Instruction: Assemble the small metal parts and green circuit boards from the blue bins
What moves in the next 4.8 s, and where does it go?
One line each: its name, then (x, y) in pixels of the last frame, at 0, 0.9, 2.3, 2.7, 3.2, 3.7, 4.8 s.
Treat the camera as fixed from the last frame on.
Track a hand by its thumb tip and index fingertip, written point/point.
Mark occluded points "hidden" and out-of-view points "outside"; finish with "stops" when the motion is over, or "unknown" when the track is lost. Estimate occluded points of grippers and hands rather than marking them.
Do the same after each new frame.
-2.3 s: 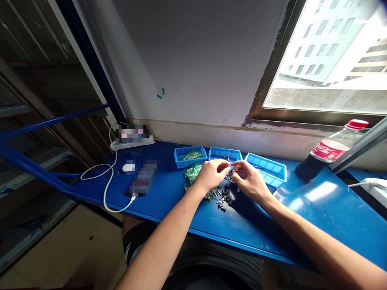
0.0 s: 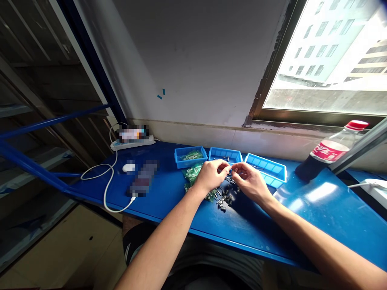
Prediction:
small metal part with wire leads: (232, 168) (230, 166) (216, 157) (216, 155) (220, 158) (219, 157) (220, 160)
left hand: (230, 169)/(232, 168) (228, 169)/(230, 162) (216, 159)/(218, 157) (215, 158)/(219, 156) (216, 160)/(222, 159) (218, 160)/(221, 154) (218, 164)/(222, 159)
right hand: (231, 172)/(231, 170) (231, 169)/(233, 167) (226, 178)/(223, 165) (225, 179)/(218, 170) (223, 180)/(218, 179) (220, 182)/(216, 182) (222, 177)/(219, 182)

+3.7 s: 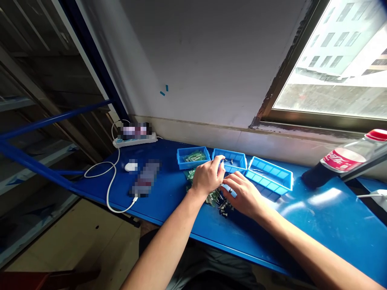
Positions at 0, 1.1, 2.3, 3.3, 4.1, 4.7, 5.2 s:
small metal part with wire leads: (223, 161) (224, 164) (235, 173) stops
left hand: (222, 165)/(225, 158) (222, 167)/(226, 163) (235, 175)/(242, 172) (232, 176)/(237, 174) stops
right hand: (223, 188)/(219, 187) (225, 182)/(222, 187) (238, 177)/(238, 175) (236, 176)/(236, 174) stops

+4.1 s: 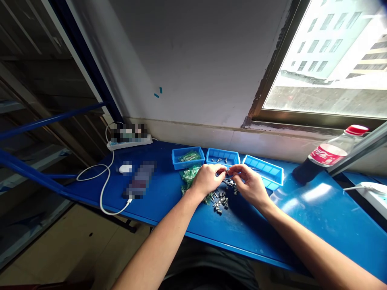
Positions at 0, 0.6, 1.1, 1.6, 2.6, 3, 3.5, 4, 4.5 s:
small metal part with wire leads: (227, 171) (228, 173) (227, 170) (229, 171) (229, 170) (240, 163) hidden hidden hidden
left hand: (226, 173)/(230, 170) (226, 174)/(230, 173) (226, 173)/(230, 171) (227, 173)/(230, 171) (226, 172)/(227, 157) (232, 184)/(232, 177) (224, 181)/(228, 179) (225, 173)/(228, 172) (230, 171)/(229, 163)
right hand: (231, 173)/(229, 172) (228, 175)/(229, 173) (230, 174)/(228, 172) (228, 175)/(229, 172) (229, 173)/(232, 172) (238, 166)/(236, 165) (233, 168)/(228, 167) (229, 175)/(224, 171) (231, 176)/(228, 168)

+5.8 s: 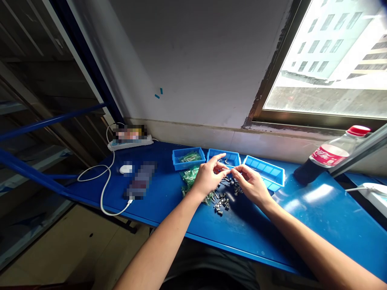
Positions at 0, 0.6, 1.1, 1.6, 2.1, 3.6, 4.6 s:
left hand: (229, 172)/(228, 155) (231, 171)/(229, 170) (230, 170)/(226, 170) (232, 172)/(235, 169) (230, 179)/(232, 176) (227, 173)/(233, 167) (228, 170)/(233, 167)
right hand: (232, 171)/(232, 176) (230, 174)/(226, 175) (228, 176)/(224, 175) (229, 176)/(225, 177) (234, 170)/(231, 173) stops

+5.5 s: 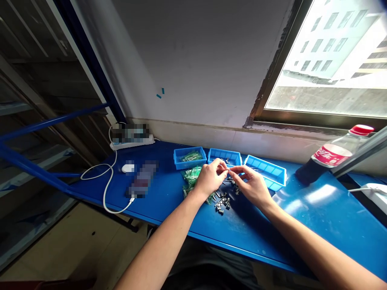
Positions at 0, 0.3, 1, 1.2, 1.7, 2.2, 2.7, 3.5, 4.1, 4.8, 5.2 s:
small metal part with wire leads: hidden hidden hidden hidden hidden hidden hidden (229, 178) (229, 168) (229, 169) (228, 172)
left hand: (227, 172)/(229, 169) (228, 177)/(225, 175) (232, 170)/(234, 168) (230, 169)/(231, 169) (230, 169)/(229, 169) (230, 168)/(234, 168) (233, 185)/(234, 177) (225, 180)/(230, 180) (230, 170)/(229, 168) (228, 169)/(232, 167) (228, 175)/(226, 175)
right hand: (230, 173)/(229, 172) (231, 173)/(232, 176) (232, 173)/(227, 174) (231, 174)/(227, 175) (230, 174)/(227, 175) (233, 172)/(227, 173) (239, 166)/(232, 169) (252, 161)/(242, 163) (237, 168)/(235, 168) (231, 174)/(230, 174) (231, 173)/(231, 175)

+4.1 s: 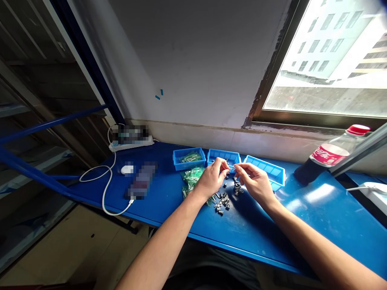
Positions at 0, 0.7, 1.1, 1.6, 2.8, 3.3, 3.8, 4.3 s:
left hand: (229, 171)/(228, 169) (228, 170)/(231, 168) (228, 176)/(226, 176) (232, 171)/(230, 167) (230, 170)/(229, 169) (230, 175)/(224, 170) (230, 170)/(226, 161) (232, 171)/(230, 172)
right hand: (237, 168)/(234, 168) (231, 175)/(229, 174) (231, 174)/(230, 176) (230, 175)/(228, 178) (229, 175)/(229, 175) (232, 172)/(231, 172) (230, 174)/(226, 176) (229, 175)/(226, 178)

